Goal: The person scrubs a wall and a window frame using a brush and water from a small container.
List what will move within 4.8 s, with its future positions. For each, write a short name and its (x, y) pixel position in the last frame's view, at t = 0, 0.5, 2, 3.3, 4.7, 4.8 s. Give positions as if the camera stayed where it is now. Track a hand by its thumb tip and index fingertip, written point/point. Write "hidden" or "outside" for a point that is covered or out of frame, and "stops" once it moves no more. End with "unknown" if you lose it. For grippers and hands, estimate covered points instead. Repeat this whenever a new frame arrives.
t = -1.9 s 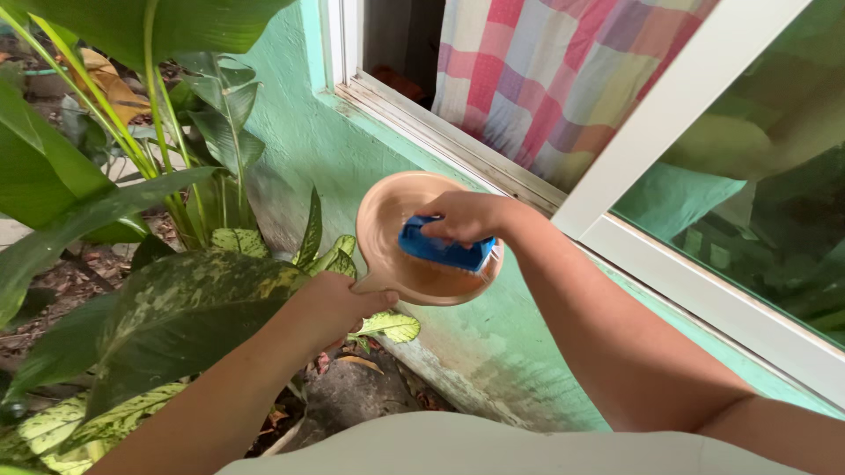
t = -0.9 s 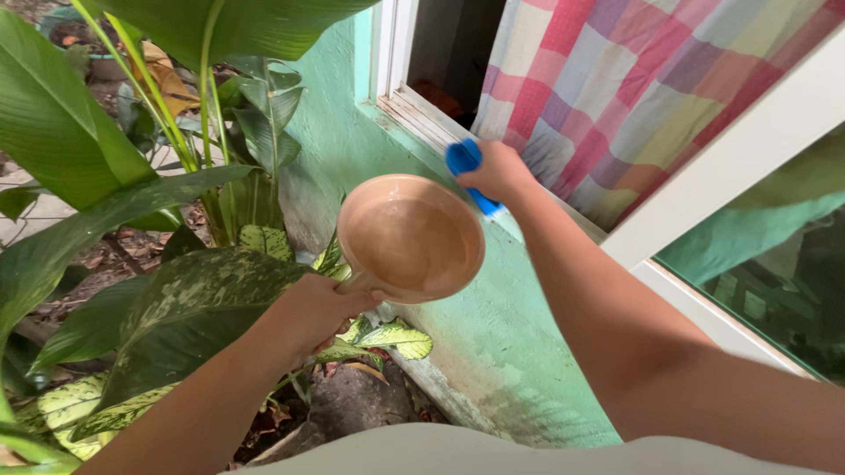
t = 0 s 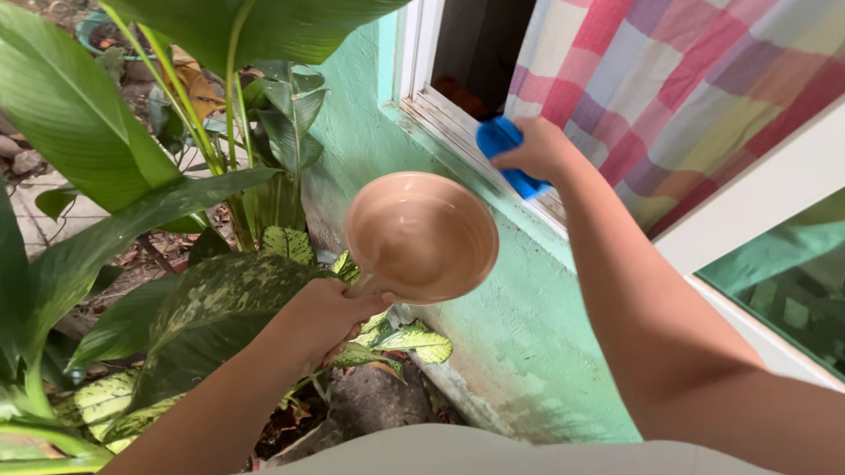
peach plastic water dipper: (421, 237) (415, 233) (429, 227) (466, 203) (442, 198) (441, 201)
blue scrub brush: (512, 158) (481, 148) (460, 218) (480, 125) (475, 117) (451, 130)
left hand: (391, 298)/(363, 323) (384, 290)/(355, 318) (401, 281)/(373, 305) (450, 269)/(430, 300) (425, 264)/(413, 292) (425, 267)/(412, 296)
right hand: (497, 166)/(507, 139) (463, 155)/(475, 127) (447, 236)/(440, 206) (467, 133)/(474, 111) (464, 127)/(473, 102) (443, 139)/(451, 115)

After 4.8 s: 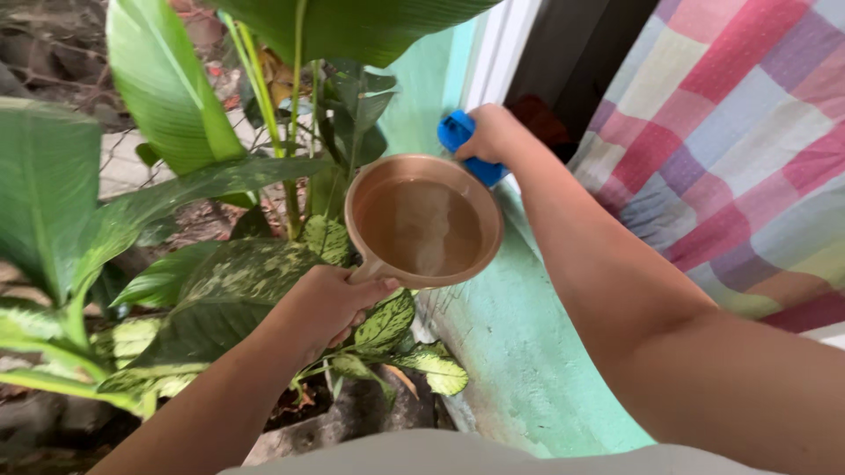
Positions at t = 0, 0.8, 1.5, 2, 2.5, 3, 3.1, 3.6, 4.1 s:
peach plastic water dipper: (424, 222) (404, 216) (408, 218) (410, 224) (419, 230) (432, 236) (433, 237) (435, 234) (415, 229)
blue scrub brush: (471, 149) (497, 137) (471, 138) (470, 145) (493, 141) (468, 231) (464, 239) (543, 195) (492, 155)
left hand: (392, 284)/(374, 309) (374, 282)/(353, 313) (379, 288)/(361, 315) (378, 289)/(364, 315) (381, 292)/(361, 318) (391, 293)/(366, 318) (394, 294)/(365, 319) (390, 291)/(363, 314) (372, 288)/(351, 313)
right hand: (460, 158)/(475, 135) (479, 148)/(493, 128) (456, 147)/(474, 126) (462, 149)/(475, 129) (468, 143)/(477, 127) (451, 247)/(456, 217) (446, 256)/(443, 224) (519, 200)/(535, 170) (475, 162)/(489, 139)

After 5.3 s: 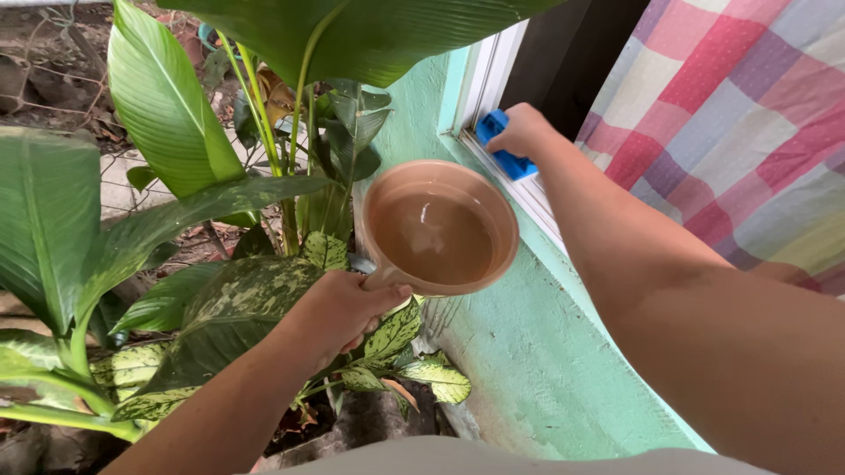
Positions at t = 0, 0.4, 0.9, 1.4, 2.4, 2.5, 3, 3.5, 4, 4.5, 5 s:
peach plastic water dipper: (440, 228) (439, 229) (432, 233) (427, 231) (423, 238) (425, 236) (421, 230) (426, 232) (425, 228) (425, 240) (435, 245)
blue scrub brush: (506, 146) (511, 146) (483, 160) (535, 167) (509, 171) (493, 164) (497, 161) (471, 158) (598, 301) (529, 214) (559, 248)
left hand: (407, 290)/(387, 317) (407, 289)/(390, 315) (397, 294)/(374, 320) (386, 291)/(351, 320) (387, 302)/(361, 331) (388, 301)/(366, 327) (387, 294)/(367, 324) (389, 296)/(364, 326) (384, 291)/(358, 320) (386, 304)/(356, 331) (392, 307)/(366, 334)
right hand: (488, 151)/(503, 134) (493, 151)/(511, 131) (470, 165)/(485, 144) (515, 164)/(541, 146) (489, 173)/(508, 155) (476, 169)/(494, 148) (484, 166)/(490, 143) (456, 163)/(465, 140) (580, 304)/(603, 270) (512, 216)/(527, 196) (541, 251)/(554, 223)

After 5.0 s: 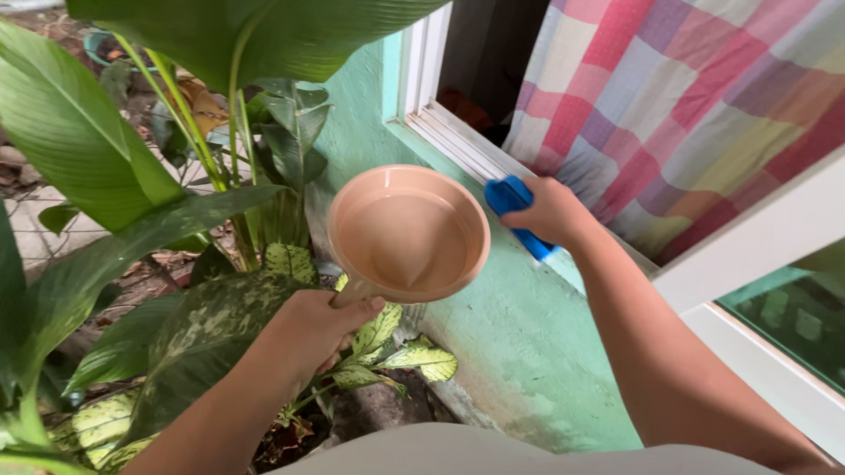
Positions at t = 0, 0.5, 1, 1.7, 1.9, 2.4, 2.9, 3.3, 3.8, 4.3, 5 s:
peach plastic water dipper: (408, 235) (390, 237) (385, 227) (394, 229) (393, 226) (405, 226) (436, 252) (465, 275) (502, 279) (517, 293) (499, 280)
blue scrub brush: (520, 218) (428, 154) (421, 138) (420, 138) (416, 138) (481, 147) (570, 235) (566, 239) (620, 266) (616, 298) (677, 229)
white-framed sliding glass window panel: (786, 290) (786, 290) (786, 290) (786, 290) (786, 290) (786, 290) (786, 290) (786, 290) (786, 290) (786, 290) outside
left hand: (377, 302)/(356, 333) (364, 305)/(348, 339) (364, 299)/(352, 328) (374, 299)/(359, 333) (374, 297)/(358, 332) (377, 296)/(351, 332) (394, 316)/(361, 341) (416, 337)/(388, 349) (461, 347)/(428, 372) (473, 361)/(441, 376) (447, 349)/(418, 365)
right hand: (504, 224)/(512, 196) (418, 161)/(424, 140) (407, 147)/(417, 127) (406, 148)/(412, 127) (404, 150)/(413, 127) (469, 157)/(482, 130) (547, 234)/(569, 214) (548, 240)/(576, 219) (601, 261)/(616, 261) (598, 288)/(622, 283) (669, 221)/(743, 196)

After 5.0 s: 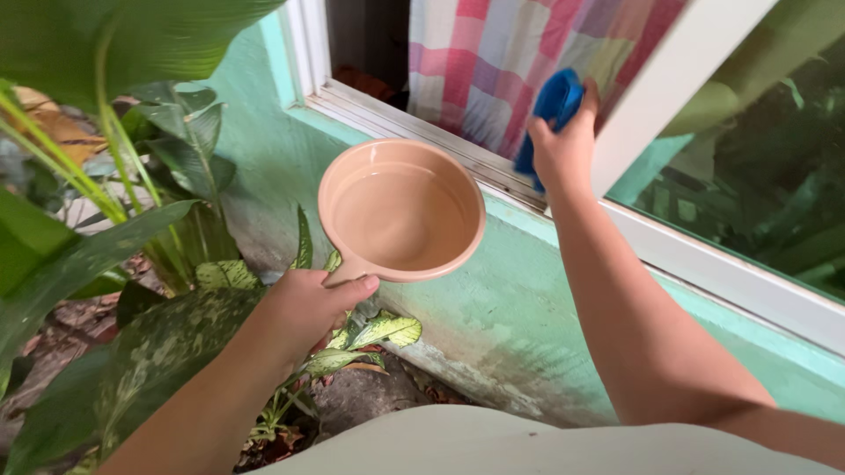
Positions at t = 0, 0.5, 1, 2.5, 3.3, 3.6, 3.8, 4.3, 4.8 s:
peach plastic water dipper: (401, 210) (444, 210) (471, 206) (502, 216) (463, 226) (438, 224) (414, 227) (390, 239) (384, 248)
blue scrub brush: (548, 128) (555, 126) (615, 149) (685, 263) (606, 244) (542, 189) (560, 203) (566, 202) (538, 202)
white-framed sliding glass window panel: (739, 152) (752, 154) (800, 167) (815, 283) stops
left hand: (371, 284)/(350, 309) (410, 282)/(386, 305) (439, 274)/(410, 300) (472, 280)/(436, 299) (428, 293)/(405, 317) (404, 293)/(380, 315) (383, 302)/(367, 327) (368, 317)/(348, 352) (362, 326)/(345, 359)
right hand: (540, 123)/(589, 85) (557, 92)/(597, 91) (618, 122)/(666, 114) (657, 255)/(695, 243) (585, 236)/(620, 219) (521, 188)/(543, 175) (537, 197)/(555, 179) (540, 203)/(568, 178) (515, 200)/(537, 174)

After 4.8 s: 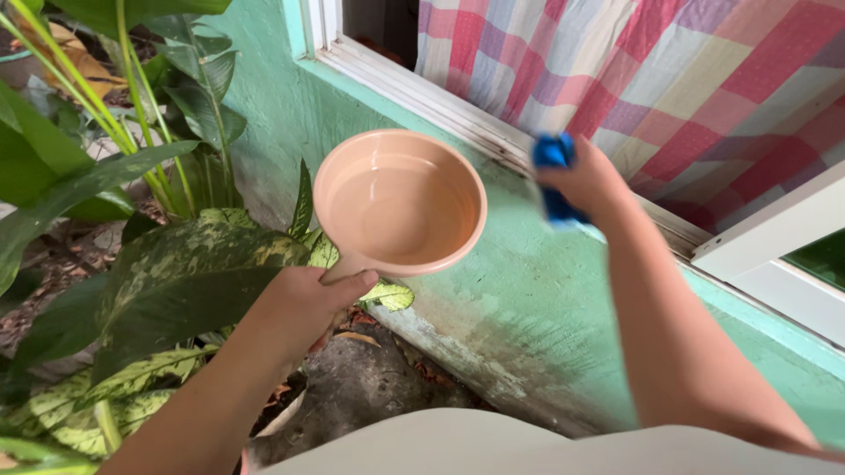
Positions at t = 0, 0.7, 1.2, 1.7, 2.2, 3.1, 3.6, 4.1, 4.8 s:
peach plastic water dipper: (400, 203) (397, 223) (428, 243) (470, 241) (439, 238) (339, 237) (298, 232) (287, 231) (299, 221)
blue scrub brush: (558, 181) (520, 153) (449, 243) (538, 200) (517, 186) (454, 158) (408, 153) (415, 148) (438, 160)
left hand: (370, 278)/(350, 309) (365, 295)/(335, 327) (394, 311)/(359, 335) (432, 304)/(400, 322) (404, 309)/(375, 331) (312, 315)/(292, 352) (277, 316)/(254, 356) (264, 318)/(245, 355) (272, 306)/(250, 340)
right hand: (535, 175)/(561, 152) (499, 143)/(517, 129) (442, 267)/(424, 224) (522, 210)/(530, 164) (492, 187)/(511, 165) (434, 166)/(448, 145) (384, 159)/(400, 135) (394, 152)/(409, 126) (413, 159)/(436, 138)

